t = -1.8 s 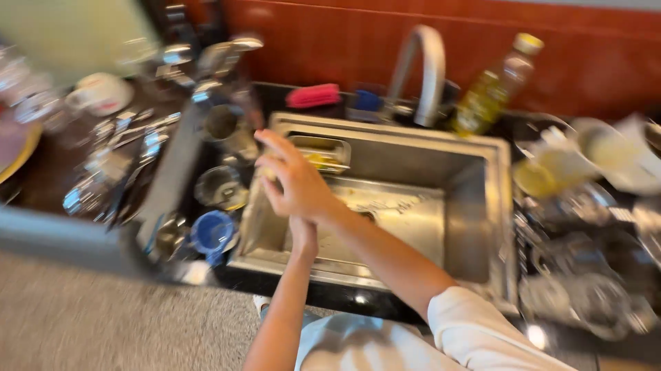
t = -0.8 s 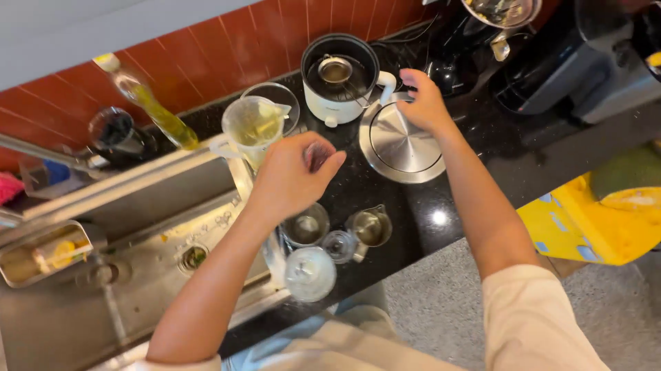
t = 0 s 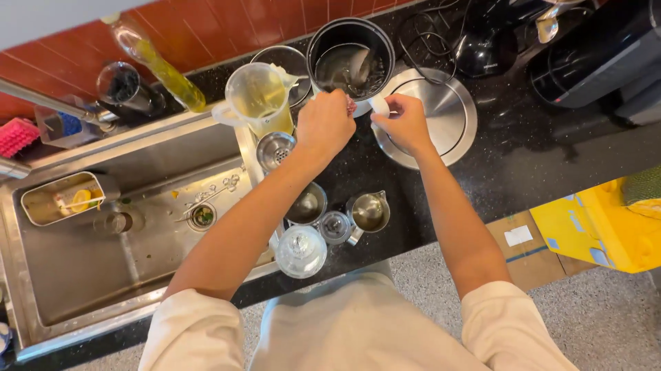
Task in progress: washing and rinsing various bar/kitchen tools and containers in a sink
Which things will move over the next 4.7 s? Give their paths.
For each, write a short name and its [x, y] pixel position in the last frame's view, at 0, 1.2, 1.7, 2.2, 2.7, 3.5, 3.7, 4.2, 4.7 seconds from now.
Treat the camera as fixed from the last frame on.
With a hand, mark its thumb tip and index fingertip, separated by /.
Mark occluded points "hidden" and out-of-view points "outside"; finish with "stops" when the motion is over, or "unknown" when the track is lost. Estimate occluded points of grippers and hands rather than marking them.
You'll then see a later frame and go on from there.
white electric pot with black interior: [350, 64] [377, 102] [404, 94] [350, 118] [268, 140] [130, 179] [137, 170] [138, 166] [101, 170]
small metal mesh strainer: [358, 68] [352, 83] [241, 133] [237, 206] [259, 208] [241, 220] stops
pink and dark scrubbing sponge: [349, 105] [284, 156] [187, 237] [230, 236] [197, 257] [122, 301] [127, 303] [140, 287] [138, 271]
left hand: [346, 109]/[339, 110] [291, 137]/[305, 153] [191, 213]/[218, 222] [228, 220]/[234, 230] [252, 218]/[253, 227] [118, 297]/[123, 296] [123, 298]/[129, 296] [138, 285]/[140, 281] [134, 268]/[136, 267]
right hand: [374, 117]/[379, 107] [439, 114]/[437, 116] [504, 120]/[487, 135] [461, 136]/[448, 166] [375, 160]/[381, 197] [213, 201]/[245, 213] [216, 191]/[248, 206] [215, 189]/[247, 202] [193, 197]/[222, 212]

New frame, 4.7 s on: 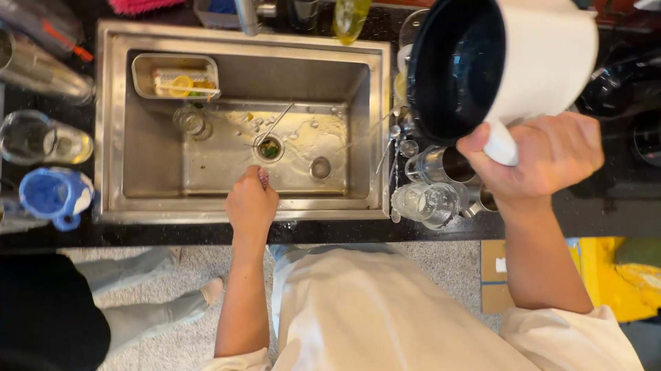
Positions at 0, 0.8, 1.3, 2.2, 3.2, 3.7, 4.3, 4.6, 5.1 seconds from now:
white electric pot with black interior: [500, 66] [357, 66] [338, 70] [330, 31] [317, 88] [323, 81] [330, 80] [331, 77] [331, 73]
pink and dark scrubbing sponge: [263, 178] [231, 176] [224, 117] [218, 118] [224, 18] [290, 4] [281, 29] [278, 39] [273, 51]
curved steel faucet: [247, 15] [247, 15] [247, 15] [247, 15] outside outside outside stops
left hand: [263, 174]/[261, 174] [232, 171]/[232, 169] [230, 107]/[233, 112] [223, 108]/[233, 113] [246, 18]/[254, 6] [311, 16]/[303, 9] [285, 26]/[278, 23] [276, 31]/[272, 28] [265, 61]/[284, 23]
right hand: [480, 122]/[514, 144] [415, 94]/[416, 122] [374, 89]/[385, 112] [383, 60]/[381, 87] [354, 105]/[354, 123] [359, 99]/[354, 122] [368, 108]/[357, 125] stops

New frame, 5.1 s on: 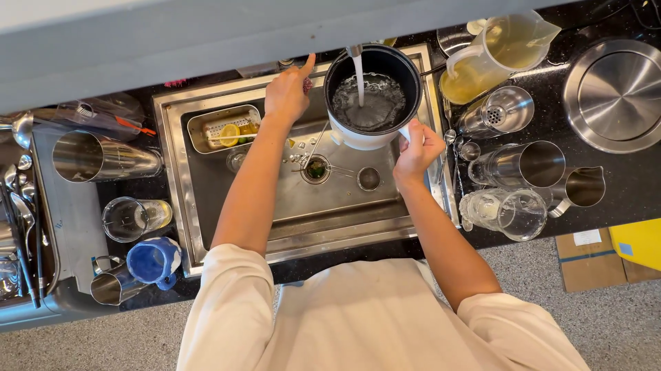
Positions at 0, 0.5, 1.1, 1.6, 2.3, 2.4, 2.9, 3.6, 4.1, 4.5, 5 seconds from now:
white electric pot with black interior: [372, 97] [382, 94] [373, 92] [379, 92] [379, 102] [376, 105] [378, 121] [392, 137] [411, 145] [435, 154] [440, 157]
pink and dark scrubbing sponge: [307, 85] [303, 79] [303, 70] hidden hidden hidden [257, 151] [288, 182] [309, 179] [325, 184] [356, 190]
left hand: [301, 95]/[313, 55] [309, 83]/[307, 57] [314, 73]/[307, 75] [318, 69]/[314, 77] [304, 42]/[303, 49] [306, 56]/[304, 63] [274, 144]/[277, 141] [303, 178]/[304, 175] [325, 177]/[326, 177] [342, 183]/[342, 183] [373, 194]/[374, 192]
right hand: [415, 121]/[408, 141] [431, 110]/[416, 124] [426, 107]/[412, 122] [426, 107]/[412, 122] [428, 122]/[416, 135] [428, 122]/[415, 134] [424, 135]/[418, 149] [401, 154]/[422, 172] [423, 163]/[441, 181] [435, 173]/[457, 191] [431, 179]/[456, 200]

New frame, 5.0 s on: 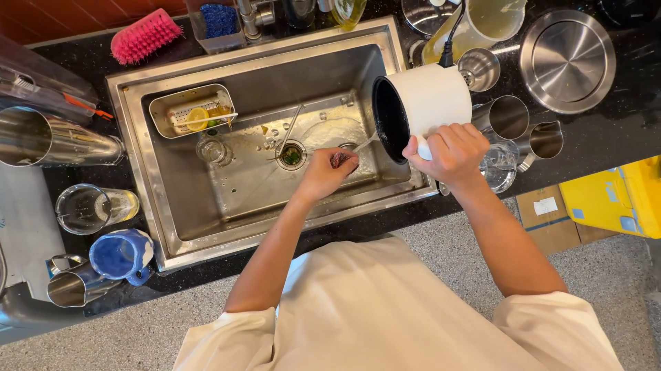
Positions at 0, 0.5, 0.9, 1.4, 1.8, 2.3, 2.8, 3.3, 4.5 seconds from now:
white electric pot with black interior: [420, 110] [425, 110] [425, 110] [424, 112] [431, 113] [439, 91] outside outside outside
pink and dark scrubbing sponge: [339, 160] [341, 160] [343, 160] [343, 159] [346, 158] [349, 156] [347, 138] [442, 31] [456, 22]
left hand: [356, 161]/[357, 160] [358, 161]/[359, 160] [360, 161]/[362, 160] [361, 161]/[362, 162] [365, 158]/[366, 160] [368, 157]/[370, 157] [367, 139]/[368, 139] [470, 32]/[460, 32] [474, 34]/[455, 40]
right hand: [414, 133]/[439, 151] [420, 133]/[444, 150] [422, 132]/[444, 151] [426, 132]/[449, 148] [461, 117]/[481, 130] [519, 84]/[515, 111] outside/[578, 36] outside [531, 6]/[508, 26]

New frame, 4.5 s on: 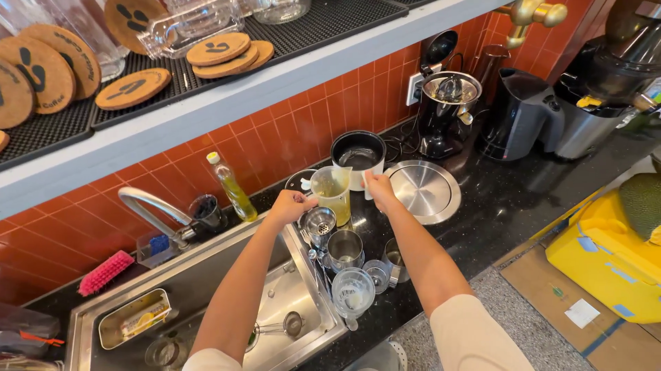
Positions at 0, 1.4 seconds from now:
white electric pot with black interior: [358, 160] [277, 190]
pink and dark scrubbing sponge: [301, 199] [205, 365]
left hand: [317, 201]/[308, 208] [212, 356]/[216, 349]
right hand: [367, 170]/[363, 184] [240, 358]/[241, 354]

